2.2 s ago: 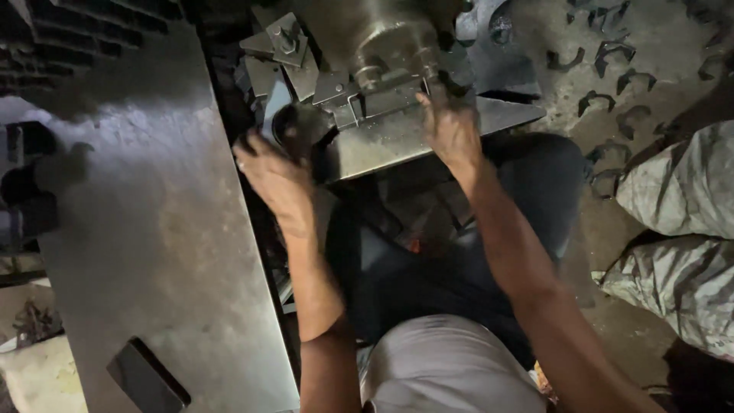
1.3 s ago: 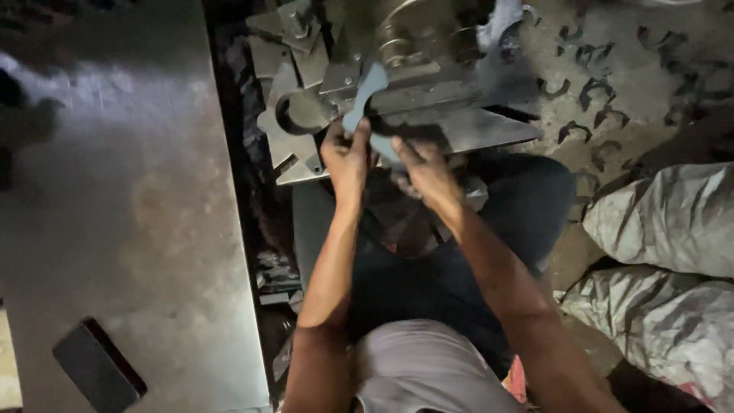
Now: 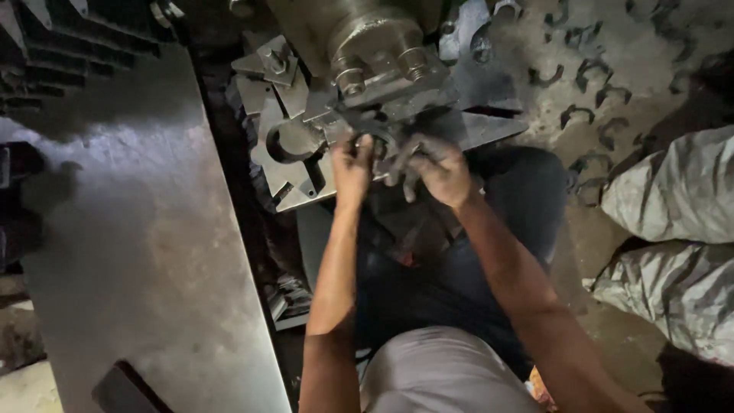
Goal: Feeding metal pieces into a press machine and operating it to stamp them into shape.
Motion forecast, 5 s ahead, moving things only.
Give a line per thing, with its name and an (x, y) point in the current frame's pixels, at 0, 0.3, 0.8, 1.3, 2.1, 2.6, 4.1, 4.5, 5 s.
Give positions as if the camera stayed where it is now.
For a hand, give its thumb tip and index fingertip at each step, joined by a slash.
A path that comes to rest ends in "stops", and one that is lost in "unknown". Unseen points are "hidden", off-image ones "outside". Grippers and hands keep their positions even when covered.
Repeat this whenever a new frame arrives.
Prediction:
curved flat metal plate: (376, 126) (402, 114) (399, 100) (415, 97) (401, 88) (398, 98) hidden hidden hidden
curved flat metal plate: (262, 149) (262, 149) (262, 149) (262, 149) (262, 149) (262, 149) (356, 166) (342, 157) (344, 152)
left hand: (367, 137)/(368, 133) (377, 150)/(377, 145) (391, 158)/(383, 155) (403, 132)/(417, 106) (363, 128)/(359, 124) (368, 128)/(365, 125) (362, 162)/(358, 169) (365, 148)/(370, 157) (377, 177)/(374, 177)
right hand: (419, 149)/(405, 157) (410, 148)/(400, 134) (407, 148)/(399, 131) (429, 117)/(444, 93) (433, 112)/(428, 95) (436, 108)/(432, 94) (424, 190)/(438, 217) (403, 160)/(409, 183) (406, 162)/(406, 178)

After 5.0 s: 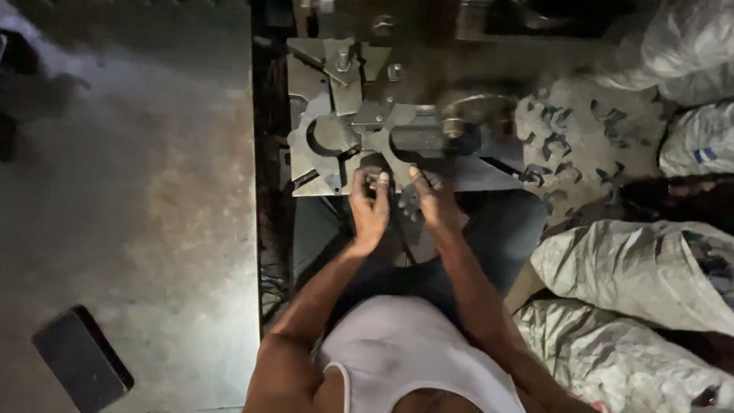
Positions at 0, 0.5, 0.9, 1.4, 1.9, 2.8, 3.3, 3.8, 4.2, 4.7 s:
curved flat metal plate: (382, 140) (414, 150) (409, 139) (427, 132) (430, 126) (433, 111) (440, 121) (440, 124) (443, 134) hidden
curved flat metal plate: (300, 139) (300, 139) (300, 139) (300, 139) (300, 139) (300, 139) (300, 139) (300, 139) (315, 105) (283, 118)
left hand: (385, 175)/(380, 174) (387, 179)/(379, 158) (376, 132)/(375, 119) (399, 164)/(399, 155) (405, 172)/(403, 168) (399, 135)/(378, 106) (389, 147)/(389, 143) (394, 144)/(393, 142) (324, 136)/(311, 108) (271, 123)/(270, 131)
right hand: (413, 169)/(407, 183) (449, 152)/(421, 166) (441, 163)/(437, 171) (414, 171)/(414, 155) (412, 174)/(412, 155) (442, 160)/(458, 143) (447, 158)/(447, 140) (448, 155)/(447, 143) (434, 144)/(452, 128) (524, 156)/(517, 162)

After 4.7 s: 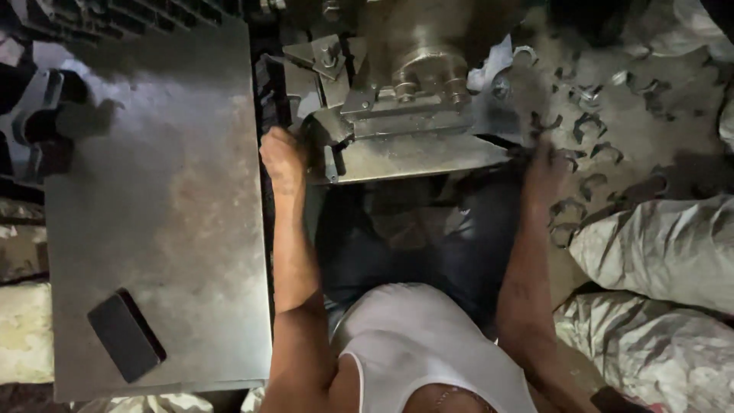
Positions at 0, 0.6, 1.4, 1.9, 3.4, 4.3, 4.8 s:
curved flat metal plate: (298, 126) (383, 144) (376, 133) (404, 133) (433, 125) (412, 113) (419, 119)
left hand: (286, 131)/(287, 139) (378, 145)/(374, 156) (382, 159)/(384, 157) (392, 149)/(396, 128) (401, 174)/(404, 159) (373, 147)/(371, 140) (383, 145)/(380, 142)
right hand: (537, 134)/(533, 142) (413, 178)/(413, 202) (420, 144)/(420, 158) (436, 152)/(423, 153) (436, 148)/(460, 123) (436, 146)/(434, 127) (445, 147)/(443, 138)

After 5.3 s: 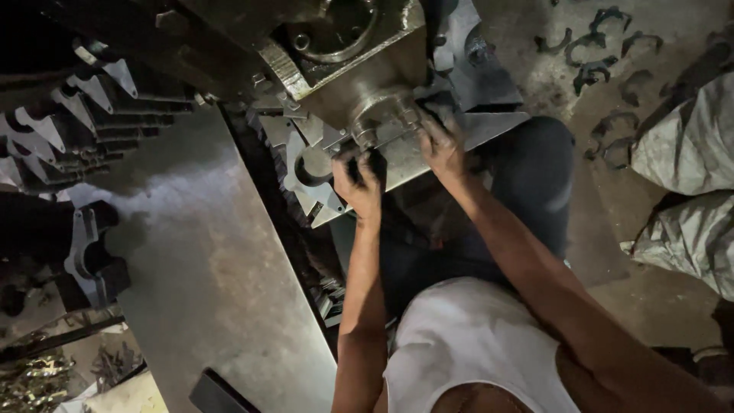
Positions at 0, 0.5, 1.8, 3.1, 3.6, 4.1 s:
curved flat metal plate: (290, 178) (290, 174) (336, 158) (367, 141) (394, 127) (386, 140)
left hand: (363, 156)/(359, 156) (290, 182)/(270, 182) (354, 166)/(360, 169) (372, 148)/(372, 142) (380, 170)/(381, 160) (396, 176)/(391, 168)
right hand: (424, 129)/(421, 109) (417, 129)/(416, 108) (377, 162)/(381, 177) (406, 164)/(398, 166) (400, 166)/(391, 163) (401, 154)/(416, 115)

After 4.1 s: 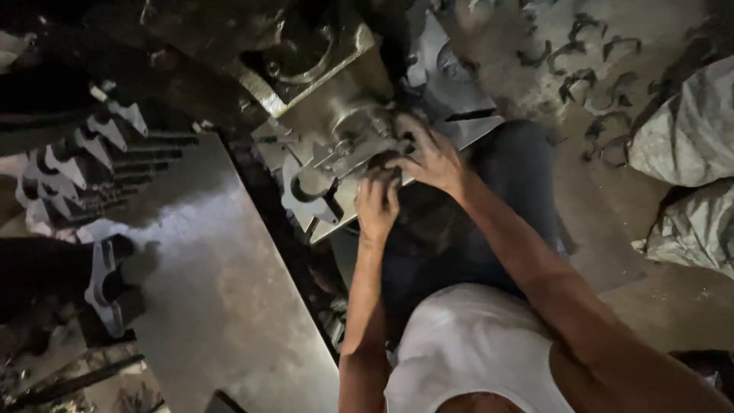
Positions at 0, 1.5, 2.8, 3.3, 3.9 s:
curved flat metal plate: (378, 143) (379, 137) (377, 127) hidden hidden
curved flat metal plate: (289, 195) (289, 195) (289, 195) (294, 190) (358, 171)
left hand: (392, 178)/(387, 171) (354, 164)/(349, 164) (330, 189)/(306, 179) (297, 196)/(291, 209) (357, 181)/(355, 195)
right hand: (394, 155)/(405, 117) (412, 137)/(402, 128) (422, 131)/(424, 110) (477, 125)/(475, 118) (400, 183)/(412, 203)

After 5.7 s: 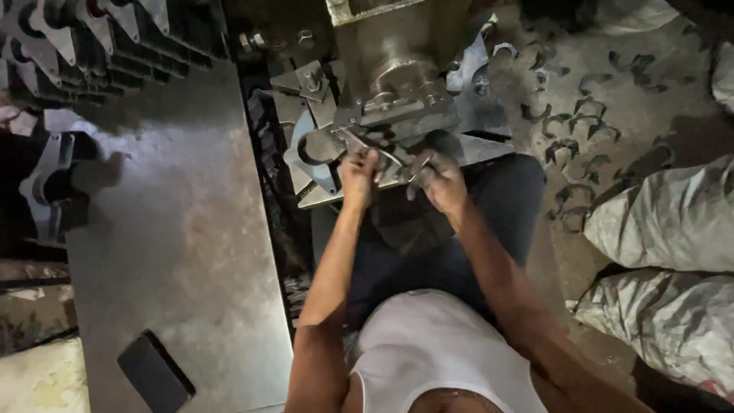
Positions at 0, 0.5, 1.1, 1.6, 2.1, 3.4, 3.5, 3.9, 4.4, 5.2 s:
curved flat metal plate: (376, 149) (414, 131) (417, 123) (425, 118) (408, 117) (463, 119) hidden hidden hidden hidden
curved flat metal plate: (291, 155) (291, 155) (291, 155) (291, 155) (291, 155) (288, 149) (294, 160) (366, 159) (361, 146) (394, 148)
left hand: (376, 149)/(377, 148) (393, 163)/(392, 156) (405, 171)/(403, 163) (407, 141)/(400, 123) (372, 154)/(372, 149) (285, 160)/(271, 164) (291, 157)/(270, 156) (368, 161)/(364, 164) (367, 163)/(369, 168) (370, 150)/(369, 142)
right hand: (423, 167)/(413, 163) (418, 164)/(414, 151) (420, 147)/(430, 127) (430, 149)/(441, 129) (433, 136)/(429, 123) (480, 136)/(483, 140) (490, 131)/(493, 133) (405, 177)/(409, 199) (392, 161)/(391, 174) (434, 147)/(422, 142)

